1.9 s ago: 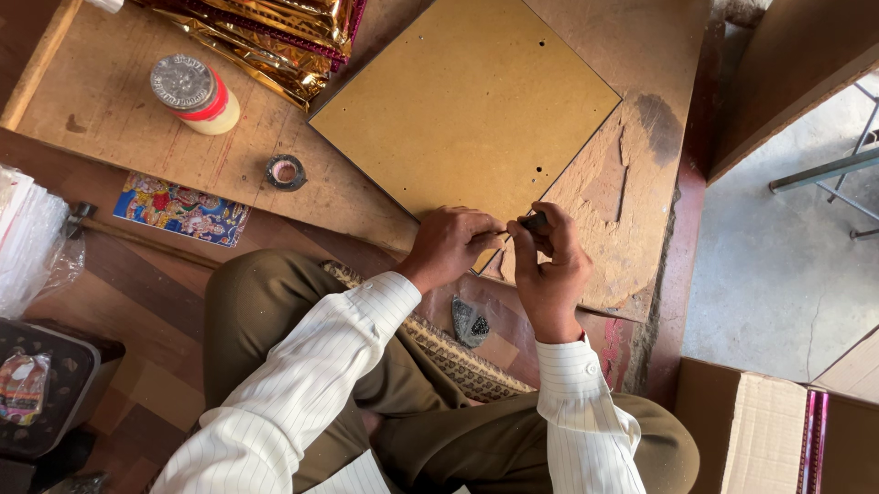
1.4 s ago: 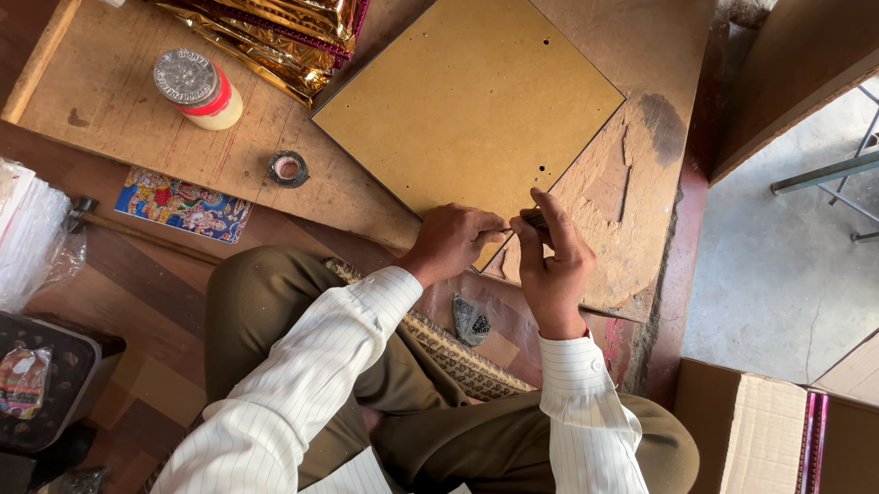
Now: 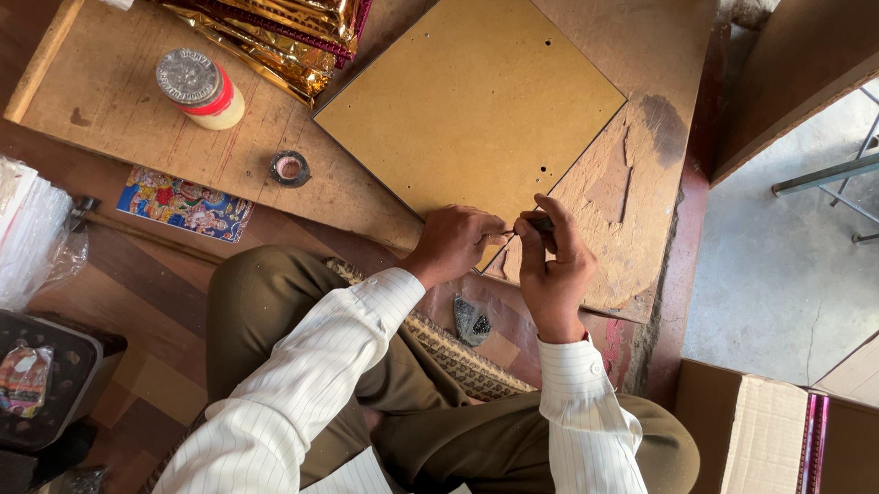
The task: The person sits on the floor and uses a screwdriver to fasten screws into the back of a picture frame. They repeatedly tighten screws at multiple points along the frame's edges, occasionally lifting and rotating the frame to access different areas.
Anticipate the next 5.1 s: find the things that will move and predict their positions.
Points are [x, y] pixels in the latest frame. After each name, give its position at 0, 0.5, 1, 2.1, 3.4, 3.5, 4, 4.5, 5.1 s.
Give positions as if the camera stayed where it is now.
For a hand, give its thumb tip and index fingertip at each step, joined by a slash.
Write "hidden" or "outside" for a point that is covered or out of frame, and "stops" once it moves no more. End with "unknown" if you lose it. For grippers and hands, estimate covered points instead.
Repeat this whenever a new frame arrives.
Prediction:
black-handled screwdriver: [536, 224] [542, 221] [575, 230] [528, 250] [537, 251] [539, 252] [538, 243] [595, 237] [555, 243]
left hand: [489, 230]/[506, 227] [498, 235]/[500, 232] [488, 232]/[487, 229] [489, 230]/[496, 231] [495, 231]/[498, 234] [496, 230]/[499, 233] [495, 222]/[498, 225] stops
right hand: [524, 224]/[540, 202] [522, 215]/[540, 213] [557, 229]/[553, 224] [505, 243]/[510, 239] [509, 241]/[508, 241] [509, 239]/[510, 240] [509, 232]/[511, 234] [589, 235]/[614, 209] [549, 238]/[563, 220]

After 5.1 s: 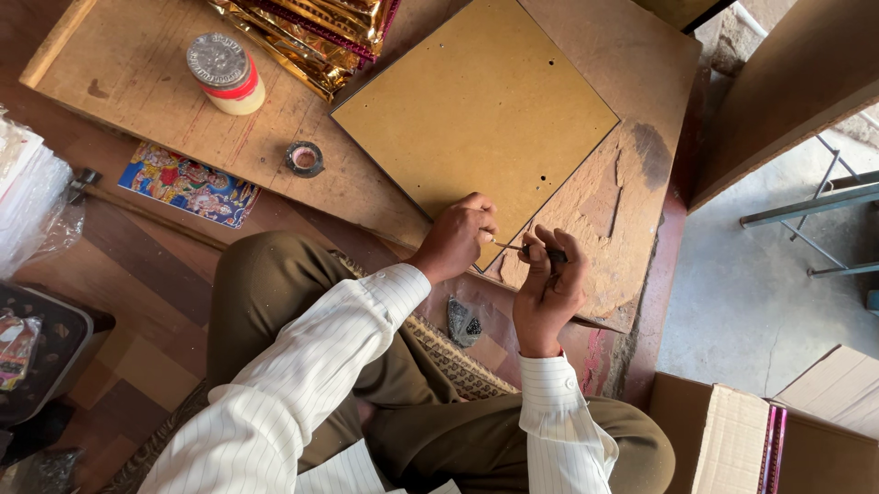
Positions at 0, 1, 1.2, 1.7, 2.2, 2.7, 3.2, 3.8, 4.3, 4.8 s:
picture frame with tan backing board: [477, 121] [477, 121] [477, 121] [477, 121] [477, 121] [477, 121] [477, 121] [477, 121] [477, 121] [472, 139]
black-handled screwdriver: [544, 254] [541, 255] [540, 255] [540, 258] [540, 258] [539, 258] [549, 252] [528, 265] [517, 271] [501, 285]
left hand: [489, 233]/[495, 233] [488, 234]/[493, 238] [485, 234]/[493, 236] [484, 231]/[493, 234] [484, 233]/[492, 237] [482, 233]/[492, 236] [487, 233]/[495, 236] [478, 249]/[483, 243] [456, 185]/[453, 181] [382, 113]/[370, 113]
right hand: [539, 249]/[553, 233] [536, 250]/[545, 241] [536, 248]/[546, 240] [532, 251]/[541, 244] [535, 251]/[544, 244] [532, 250]/[543, 242] [538, 246]/[558, 239] [511, 258]/[512, 255] [498, 262]/[501, 259] [482, 281]/[486, 271]

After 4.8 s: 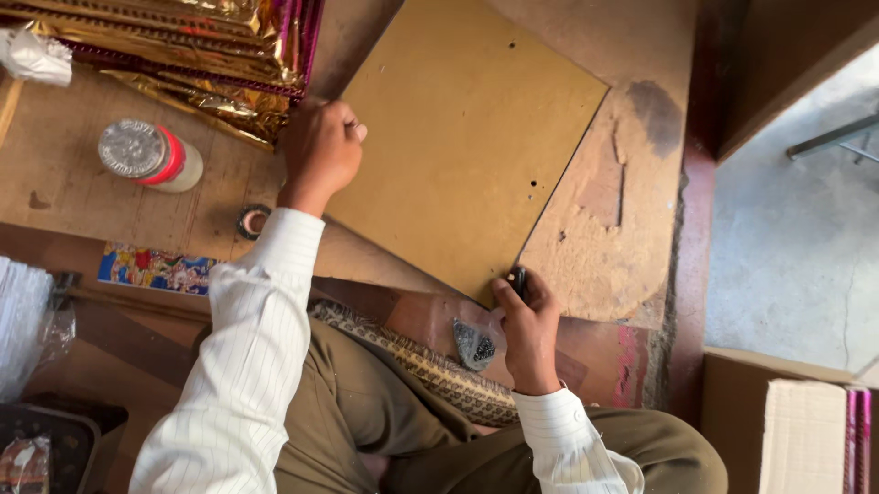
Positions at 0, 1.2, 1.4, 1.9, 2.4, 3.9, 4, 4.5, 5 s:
picture frame with tan backing board: [450, 143] [334, 247] [302, 233] [179, 232] [236, 271] [298, 292] [303, 287] [413, 171] [435, 156]
black-handled screwdriver: [519, 281] [531, 421] [496, 425] [439, 434] [443, 425] [450, 410] [454, 411] [483, 308] [503, 318]
left hand: [360, 127]/[349, 130] outside outside outside outside [23, 348]/[20, 330] [36, 335]/[22, 316] [302, 140]/[297, 137] [406, 223]/[404, 220]
right hand: [499, 281]/[502, 269] [530, 452]/[504, 386] [478, 463]/[476, 374] [417, 460]/[413, 385] [418, 452]/[411, 377] [421, 423]/[417, 383] [423, 418]/[419, 381] [457, 302]/[466, 280] [473, 300]/[484, 302]

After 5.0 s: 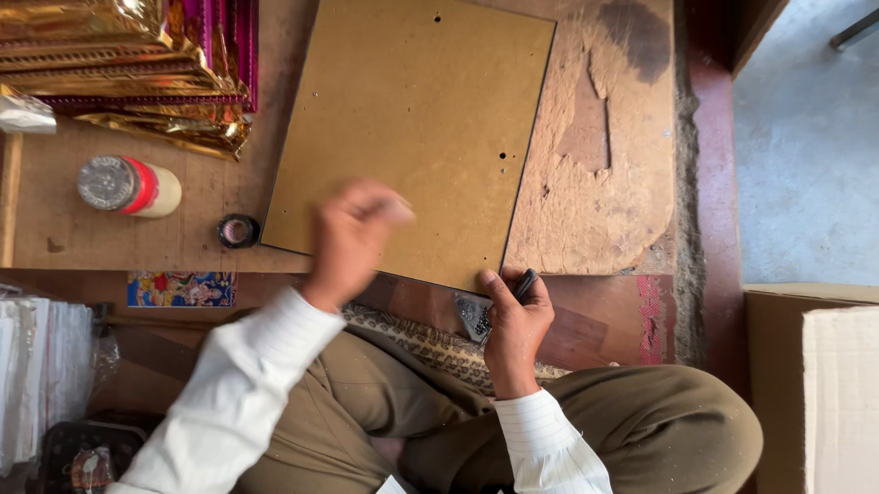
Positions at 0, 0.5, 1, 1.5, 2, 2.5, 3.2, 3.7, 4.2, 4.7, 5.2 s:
black-handled screwdriver: [523, 287] [514, 302] [507, 299] [505, 299] [506, 297] [528, 296] [555, 268] [559, 273] [528, 290] [620, 275] [581, 270]
left hand: [401, 207]/[398, 205] [476, 281]/[474, 273] [465, 275]/[463, 272] [464, 271]/[462, 267] [469, 267]/[465, 266] [463, 261]/[465, 256] [508, 248]/[508, 251] [513, 249]/[513, 254] [516, 248]/[514, 253] [523, 246]/[519, 250] [528, 240]/[522, 246]
right hand: [489, 274]/[502, 274] [489, 289]/[495, 287] [482, 289]/[488, 283] [480, 288]/[487, 282] [480, 287]/[484, 280] [508, 282]/[514, 272] [541, 256]/[544, 245] [539, 260]/[544, 255] [524, 286]/[526, 262] [614, 273]/[616, 253] [579, 273]/[605, 242]

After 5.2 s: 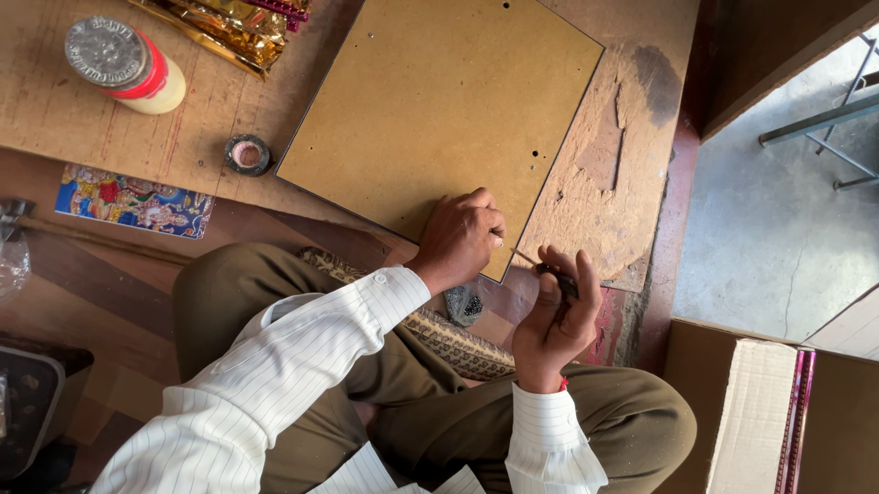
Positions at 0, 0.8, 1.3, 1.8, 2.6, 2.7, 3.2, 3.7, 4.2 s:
black-handled screwdriver: [554, 273] [552, 267] [555, 263] [562, 267] [555, 256] [561, 258] [555, 257] [557, 246] [579, 247]
left hand: [498, 238]/[493, 242] [498, 239]/[493, 243] [498, 237]/[492, 242] [500, 237]/[497, 240] [496, 236]/[504, 245] [498, 235]/[508, 243] [505, 237]/[512, 244] [530, 243]/[537, 244] [522, 223]/[529, 231]
right hand: [550, 276]/[582, 252] [549, 266]/[575, 244] [546, 259]/[576, 241] [544, 255]/[589, 241] [554, 253]/[575, 233] [553, 252]/[573, 246] [551, 255]/[564, 252] [546, 251]/[563, 237] [589, 259]/[598, 259]

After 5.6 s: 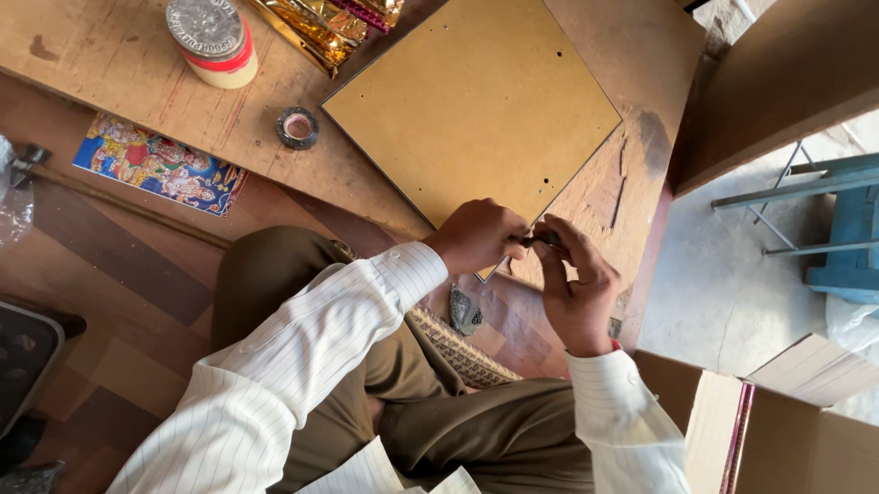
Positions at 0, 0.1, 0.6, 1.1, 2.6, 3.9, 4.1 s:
black-handled screwdriver: [538, 240] [532, 241] [522, 236] [520, 239] [521, 237] [523, 229] [523, 230]
left hand: [523, 254]/[520, 245] [518, 251]/[516, 242] [498, 239]/[504, 231] [494, 241]/[502, 230] [494, 237]/[495, 227] [502, 236]/[504, 222] [503, 233]/[507, 221]
right hand: [542, 243]/[552, 218] [536, 243]/[544, 222] [522, 238]/[531, 218] [520, 242]/[527, 226] [523, 235]/[530, 224] [526, 218]/[535, 216] [521, 215]/[535, 217]

